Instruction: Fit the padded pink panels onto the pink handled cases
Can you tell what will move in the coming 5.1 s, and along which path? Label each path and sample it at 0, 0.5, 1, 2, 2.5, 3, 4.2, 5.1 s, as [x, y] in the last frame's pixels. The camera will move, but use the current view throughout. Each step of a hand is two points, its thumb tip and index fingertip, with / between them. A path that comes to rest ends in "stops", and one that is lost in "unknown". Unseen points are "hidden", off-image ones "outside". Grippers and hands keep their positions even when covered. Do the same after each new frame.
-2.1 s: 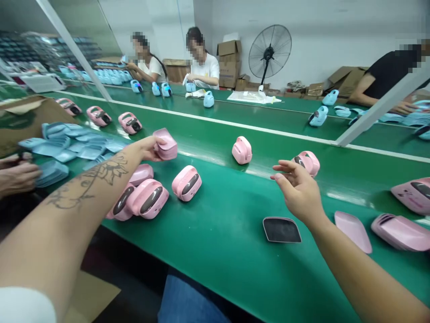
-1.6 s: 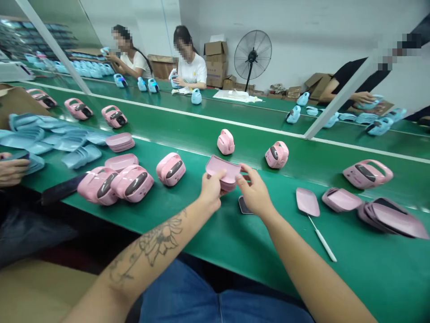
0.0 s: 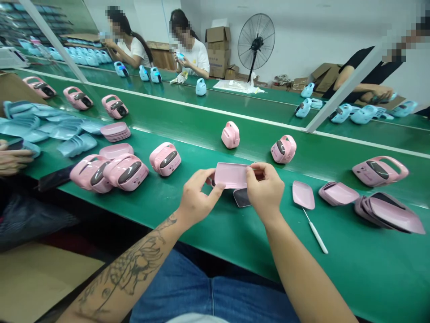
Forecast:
stack of pink padded panels: [215, 182] [215, 182] [215, 182] [229, 179] stops
plain pink panel: [232, 176] [141, 132] [148, 143] [153, 141] stops
pink panel with black padding: [242, 198] [242, 198] [242, 198] [248, 204] [286, 181] [300, 179] [256, 271] [240, 283]
pink handled case: [230, 135] [230, 135] [230, 135] [230, 135] [245, 135] [258, 117] [233, 268] [226, 275]
left hand: [222, 181]/[220, 172] [132, 118]/[127, 121] [158, 115]/[151, 111] [230, 164]/[234, 167] [246, 149]/[231, 127] [260, 125]/[258, 117] [221, 235]/[249, 267] [241, 294]/[247, 242]
right hand: [247, 166]/[249, 167] [236, 173]/[238, 174] [240, 167]/[237, 161] [252, 192]/[247, 184] [289, 180]/[287, 179] [292, 181]/[285, 179] [262, 315]/[261, 257] outside/[248, 282]

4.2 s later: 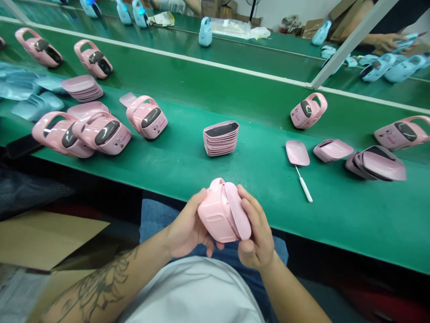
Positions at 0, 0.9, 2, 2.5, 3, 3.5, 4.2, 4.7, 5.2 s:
pink panel with black padding: [238, 211] [228, 223] [224, 226] [225, 218] [225, 217] [227, 228] [225, 210] [224, 225] [215, 215]
pink handled case: [218, 214] [203, 217] [195, 216] [197, 216] [200, 217] [200, 222] [223, 199] [216, 211] [215, 201]
left hand: [208, 188]/[235, 215] [223, 231]/[234, 193] [221, 231]/[229, 201] [225, 219]/[231, 201] [227, 216]/[232, 198] [232, 225]/[234, 199] [208, 221]/[205, 168] [216, 218]/[216, 182] [182, 169]/[212, 182]
right hand: [243, 246]/[245, 201] [224, 260]/[232, 222] [219, 247]/[222, 208] [216, 256]/[224, 199] [216, 249]/[223, 199] [220, 252]/[221, 215] [247, 206]/[234, 182] [243, 221]/[237, 192] [236, 214]/[239, 183]

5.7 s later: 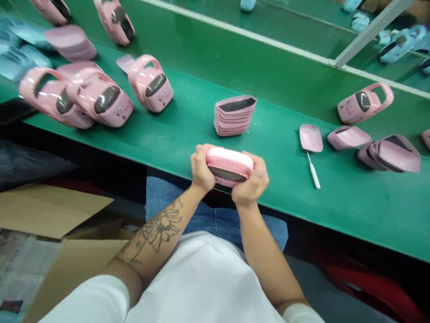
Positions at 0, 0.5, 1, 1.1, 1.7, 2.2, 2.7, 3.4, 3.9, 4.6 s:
pink panel with black padding: [225, 182] [247, 184] [239, 195] [236, 193] [226, 181] [220, 174] [210, 168] [284, 73] [311, 38] [311, 38]
pink handled case: [228, 166] [253, 169] [240, 181] [237, 179] [233, 169] [228, 163] [226, 154] [296, 58] [327, 21] [327, 21]
left hand: [196, 144]/[221, 156] [239, 200]/[230, 152] [240, 207]/[240, 155] [238, 205]/[236, 153] [241, 200]/[235, 160] [209, 172]/[209, 146] [197, 157]/[208, 153] [197, 146]/[201, 142] [216, 126]/[203, 95] [225, 120]/[219, 103]
right hand: [261, 171]/[242, 158] [279, 170]/[251, 155] [236, 196]/[236, 154] [234, 193]/[231, 158] [235, 194]/[228, 163] [225, 194]/[240, 161] [221, 187]/[239, 164] [280, 87]/[299, 85] [278, 86]/[279, 87] [255, 94]/[255, 101]

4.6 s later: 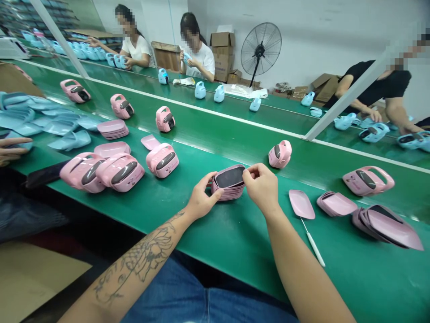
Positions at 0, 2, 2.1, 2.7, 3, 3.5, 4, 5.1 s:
pink panel with black padding: [230, 177] hidden [247, 242] [270, 266] [254, 284] [232, 285] [227, 289] [229, 294]
pink handled case: [165, 119] [173, 115] [175, 121] [229, 260] [205, 260] [211, 274] [211, 275] [216, 273]
left hand: [222, 189]/[218, 173] [167, 97]/[165, 106] [164, 97]/[165, 110] [215, 282]/[225, 241] [210, 252]/[218, 243] [220, 266]/[226, 255] [226, 280]/[227, 255] [236, 289]/[226, 248]

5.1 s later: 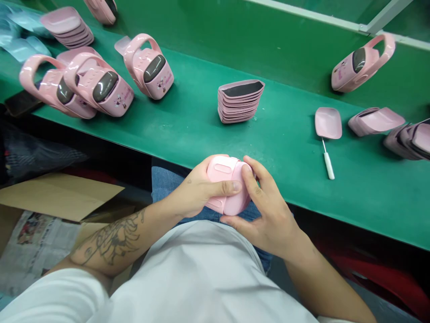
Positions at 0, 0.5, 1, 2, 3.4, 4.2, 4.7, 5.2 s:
pink panel with black padding: [236, 190] [238, 192] [235, 192] [241, 195] [233, 194] [230, 191] [227, 188] [237, 179]
pink handled case: [222, 182] [223, 183] [221, 183] [225, 186] [220, 185] [218, 182] [215, 181] [239, 164]
left hand: [245, 184]/[233, 160] [245, 186]/[233, 161] [244, 192]/[232, 162] [244, 195]/[230, 164] [244, 191]/[230, 162] [243, 179]/[231, 162] [234, 172]/[226, 153] [233, 177]/[231, 140]
right hand: [221, 220]/[244, 164] [223, 219]/[244, 167] [222, 217]/[240, 166] [230, 217]/[242, 171] [218, 224]/[244, 166] [216, 224]/[239, 164] [215, 227]/[247, 158] [271, 171]/[247, 154]

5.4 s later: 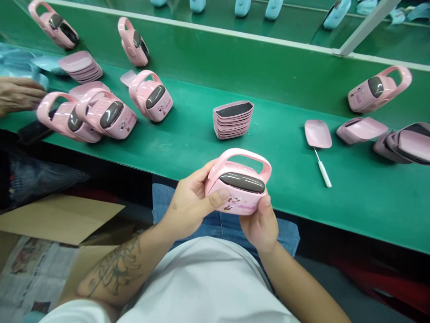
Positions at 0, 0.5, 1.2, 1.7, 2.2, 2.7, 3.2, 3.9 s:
pink panel with black padding: [234, 199] [228, 197] [230, 186] [223, 199] [225, 199] [227, 193] [248, 192] [251, 192]
pink handled case: [237, 183] [233, 180] [231, 170] [226, 184] [228, 182] [230, 178] [249, 177] [252, 176]
left hand: [231, 192]/[233, 162] [213, 170]/[228, 158] [199, 157]/[224, 157] [199, 175]/[223, 165] [206, 172]/[224, 167] [205, 168]/[224, 164] [228, 171]/[240, 164] [251, 193]/[240, 163]
right hand: [266, 194]/[248, 171] [256, 201]/[248, 168] [262, 169]/[242, 158] [222, 205]/[238, 169] [229, 206]/[239, 170] [232, 202]/[242, 170] [284, 175]/[256, 163] [299, 166]/[264, 158]

